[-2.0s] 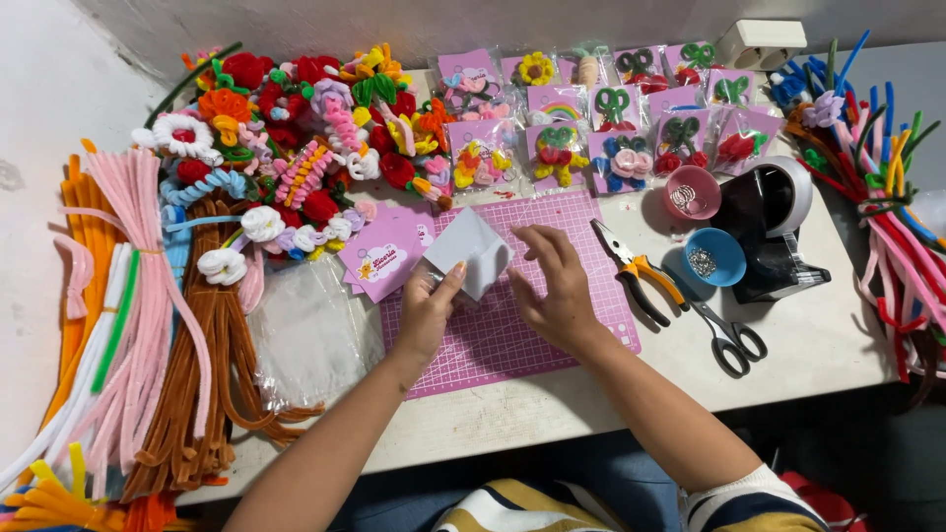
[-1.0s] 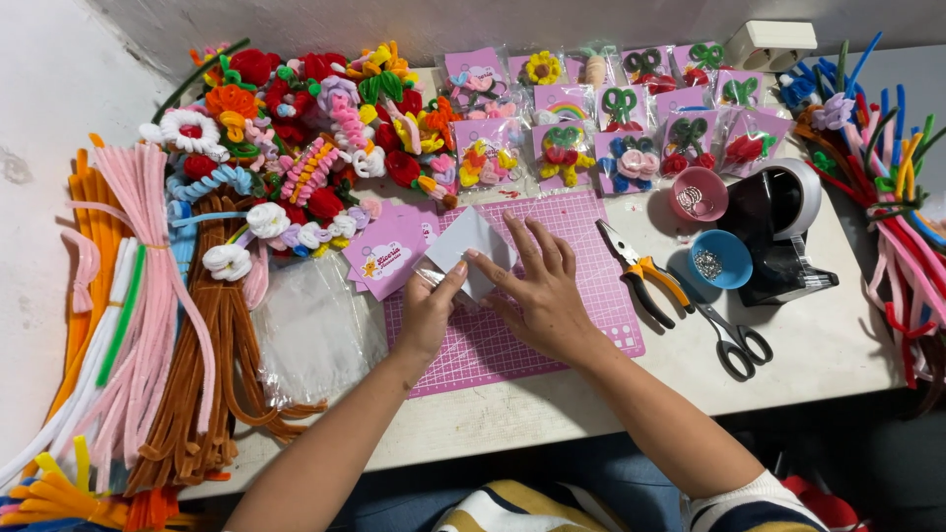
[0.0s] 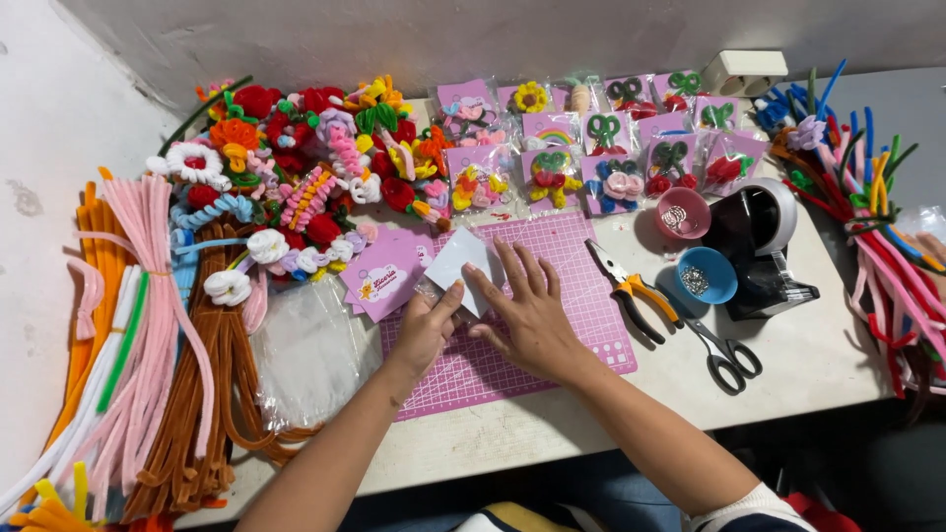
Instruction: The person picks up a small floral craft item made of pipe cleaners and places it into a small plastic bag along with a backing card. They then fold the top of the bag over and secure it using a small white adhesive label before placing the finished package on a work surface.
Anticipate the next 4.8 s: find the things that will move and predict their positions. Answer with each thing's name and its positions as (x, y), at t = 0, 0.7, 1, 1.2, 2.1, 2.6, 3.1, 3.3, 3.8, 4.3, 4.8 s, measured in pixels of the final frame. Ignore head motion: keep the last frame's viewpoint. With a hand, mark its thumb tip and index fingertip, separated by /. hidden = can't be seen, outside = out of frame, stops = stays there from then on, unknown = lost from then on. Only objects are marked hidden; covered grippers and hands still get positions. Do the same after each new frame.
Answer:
bagged cherry craft with backing card: (463, 273) (505, 257) (490, 275) (487, 286) (489, 300) (488, 297) (581, 128) (556, 99) (533, 93) stops
left hand: (462, 279)/(476, 278) (478, 290)/(452, 245) (483, 276)/(481, 282) (490, 282)/(473, 296) (478, 291)/(477, 255) (477, 292)/(485, 276) (523, 346)/(520, 291) (525, 345)/(521, 293) (520, 342)/(518, 293) (521, 344)/(526, 290) (531, 356)/(508, 304)
right hand: (468, 330)/(465, 270) (522, 268)/(524, 231) (507, 279)/(497, 245) (510, 275)/(498, 251) (506, 286)/(501, 276) (507, 282)/(500, 273) (611, 129)/(612, 113) (586, 98)/(586, 77) (540, 102)/(561, 73) (534, 208)/(527, 184) (508, 257)/(490, 246)

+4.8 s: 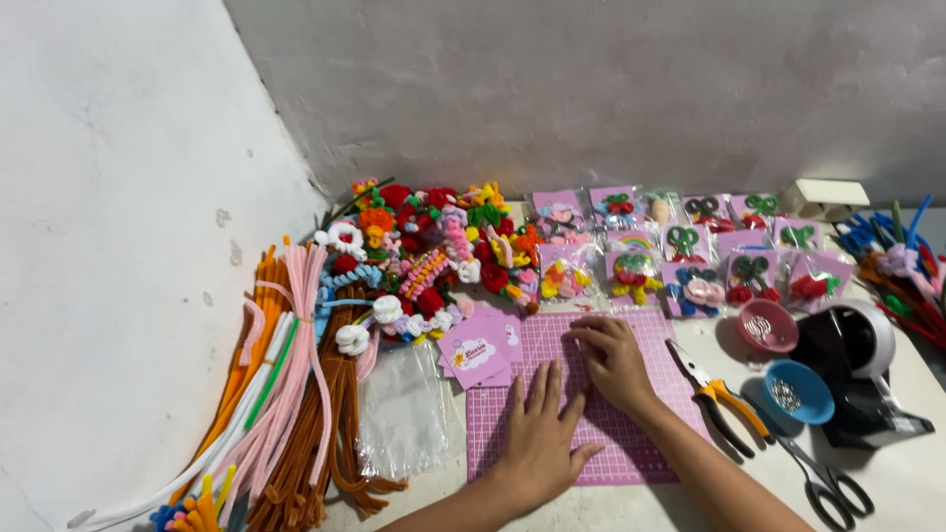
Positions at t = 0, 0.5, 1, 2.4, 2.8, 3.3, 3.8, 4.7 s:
pink coiled pipe-cleaner flower craft: (424, 273) (424, 273) hidden (583, 370) (600, 378) (606, 374) (613, 377) (669, 384)
small clear plastic bag: (404, 409) (404, 409) (404, 409) (404, 409) (404, 409) (404, 409) (418, 408) (578, 358)
left hand: (607, 443)/(584, 389) (561, 388)/(575, 362) (436, 274)/(431, 239) (568, 388)/(557, 361) (461, 396)/(448, 377) (439, 415)/(419, 385) (385, 421)/(404, 411) (559, 341)/(558, 328)
right hand: (584, 345)/(568, 333) (580, 348)/(567, 332) (577, 345)/(564, 338) (587, 339)/(579, 321) (584, 340)/(572, 336) (594, 330)/(580, 331) (593, 332)/(580, 335) (652, 334)/(605, 312)

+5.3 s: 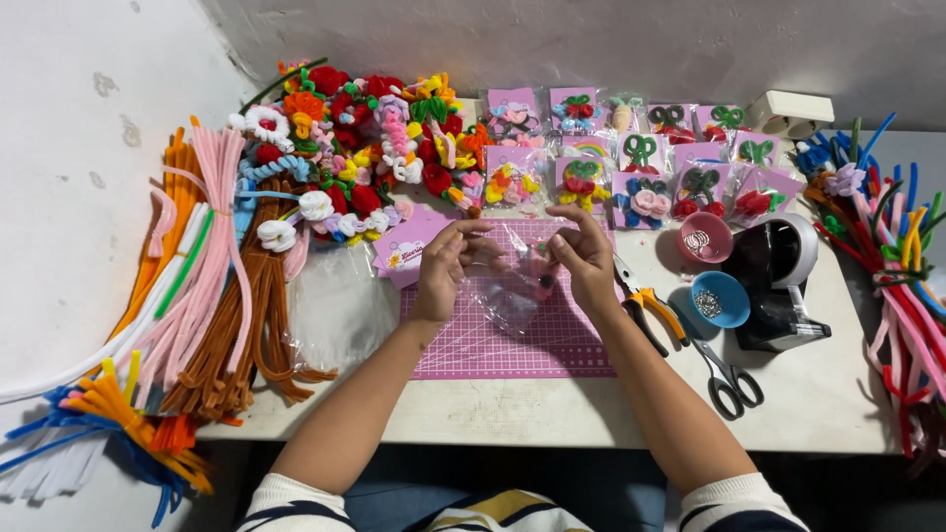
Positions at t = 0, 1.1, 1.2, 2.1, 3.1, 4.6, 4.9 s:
small clear plastic bag: (510, 281) (484, 324) (484, 324) (497, 308) (492, 292) (514, 306) (516, 311)
pink printed backing card: (404, 253) (404, 253) (404, 253) (404, 253) (404, 253) (415, 205) (485, 212)
left hand: (456, 237)/(491, 226) (495, 260)/(490, 250) (499, 259)/(494, 249) (497, 261)/(495, 262) (474, 241)/(479, 244) (405, 196)/(399, 189) (466, 202)/(466, 203)
right hand: (556, 236)/(551, 209) (500, 277)/(491, 276) (495, 280)/(487, 285) (502, 275)/(512, 282) (504, 266)/(509, 283) stops

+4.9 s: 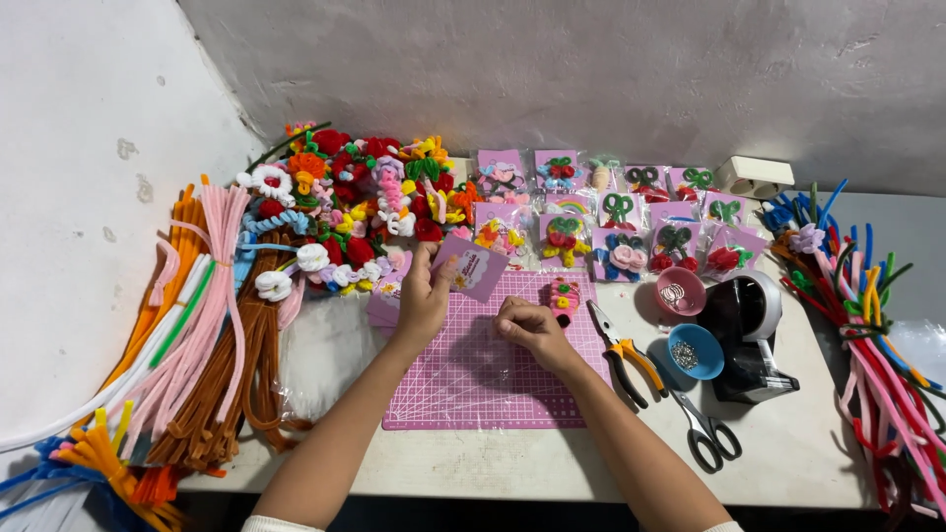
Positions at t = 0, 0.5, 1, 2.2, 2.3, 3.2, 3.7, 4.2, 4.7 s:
small clear plastic bag: (500, 362) (503, 361) (496, 349) (507, 337) (506, 338) (502, 349) (513, 353) (517, 366) (524, 368)
pink printed backing card: (470, 269) (472, 297) (478, 307) (506, 305) (506, 313) (503, 329) (512, 334) (515, 358) (524, 364)
left hand: (453, 259)/(453, 259) (461, 285)/(465, 283) (468, 291)/(474, 286) (496, 330)/(489, 294) (500, 329)/(500, 305) (494, 328)/(496, 297) (497, 320)/(498, 315) (505, 332)/(502, 334) (512, 334)/(514, 337)
right hand: (494, 323)/(495, 339) (511, 309)/(507, 319) (502, 306)/(499, 294) (521, 296)/(526, 280) (519, 294)/(521, 285) (565, 284)/(566, 270) (554, 309)/(563, 288) (581, 261)/(586, 250) (570, 264)/(562, 249)

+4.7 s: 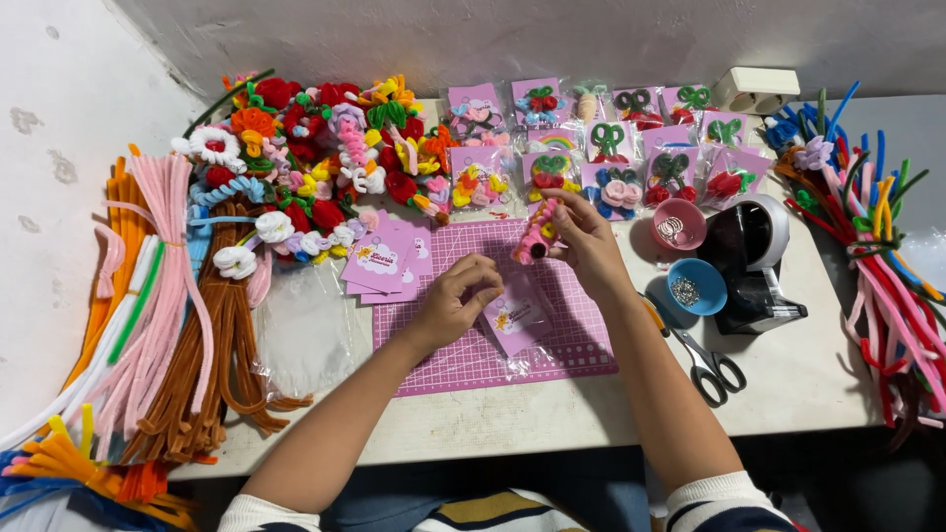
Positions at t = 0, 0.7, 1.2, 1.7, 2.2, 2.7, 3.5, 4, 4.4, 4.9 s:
pink coiled pipe-cleaner flower craft: (540, 232) (513, 248) (514, 263) (502, 271) (532, 237) (523, 242) (514, 242) (521, 238) (511, 233) (482, 230)
small clear plastic bag: (516, 322) (523, 338) (509, 340) (500, 336) (502, 297) (502, 292) (498, 260) (502, 246) (495, 242) (492, 246)
pink printed backing card: (516, 318) (523, 335) (509, 346) (500, 347) (499, 303) (499, 299) (490, 266) (488, 247) stops
left hand: (500, 289)/(503, 291) (503, 297)/(507, 292) (499, 295)/(490, 293) (493, 282)/(482, 279) (487, 302)/(491, 246) (493, 291)/(493, 246) (477, 240)/(489, 247) (487, 244)/(496, 236) (477, 240)/(488, 234) (494, 253)/(494, 237)
right hand: (557, 206)/(547, 190) (522, 253)/(521, 217) (508, 250)/(503, 223) (490, 287)/(486, 235) (519, 242)/(537, 205) (516, 241)/(529, 210) (519, 226)/(532, 221) (539, 217)/(542, 224) (533, 225)/(540, 214) (526, 232)/(521, 210)

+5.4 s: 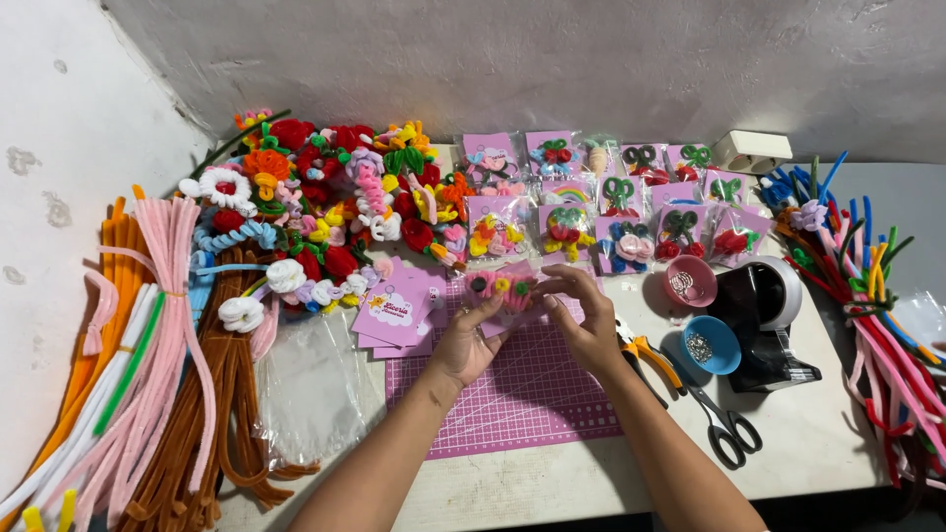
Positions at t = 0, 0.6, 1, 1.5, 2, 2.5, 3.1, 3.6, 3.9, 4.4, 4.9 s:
pink coiled pipe-cleaner flower craft: (501, 288) (505, 296) (503, 295) (500, 295) (497, 294) (486, 282) (524, 311) (520, 328) (517, 335) (528, 334) (515, 328)
small clear plastic bag: (510, 300) (512, 305) (509, 302) (506, 302) (500, 300) (493, 286) (522, 306) (520, 322) (519, 325) (529, 323) (519, 322)
pink printed backing card: (501, 300) (505, 305) (508, 302) (503, 302) (498, 300) (491, 286) (522, 306) (520, 325) (519, 330) (529, 328) (518, 325)
left hand: (502, 297)/(503, 279) (505, 293)/(512, 284) (494, 293)/(505, 288) (495, 291)/(503, 285) (490, 288)/(502, 285) (479, 283)/(491, 273) (521, 314)/(516, 276) (503, 290)/(506, 295) (505, 289)/(501, 297) (506, 300)/(513, 283) (514, 296)/(514, 291)
right hand: (545, 296)/(540, 271) (539, 297)/(537, 278) (559, 286)/(550, 281) (552, 289)/(544, 287) (574, 289)/(572, 284) (541, 295)/(527, 277) (569, 279)/(546, 294) (557, 289)/(532, 300) (559, 300)/(531, 303) (568, 288)/(542, 303) (549, 287)/(533, 295)

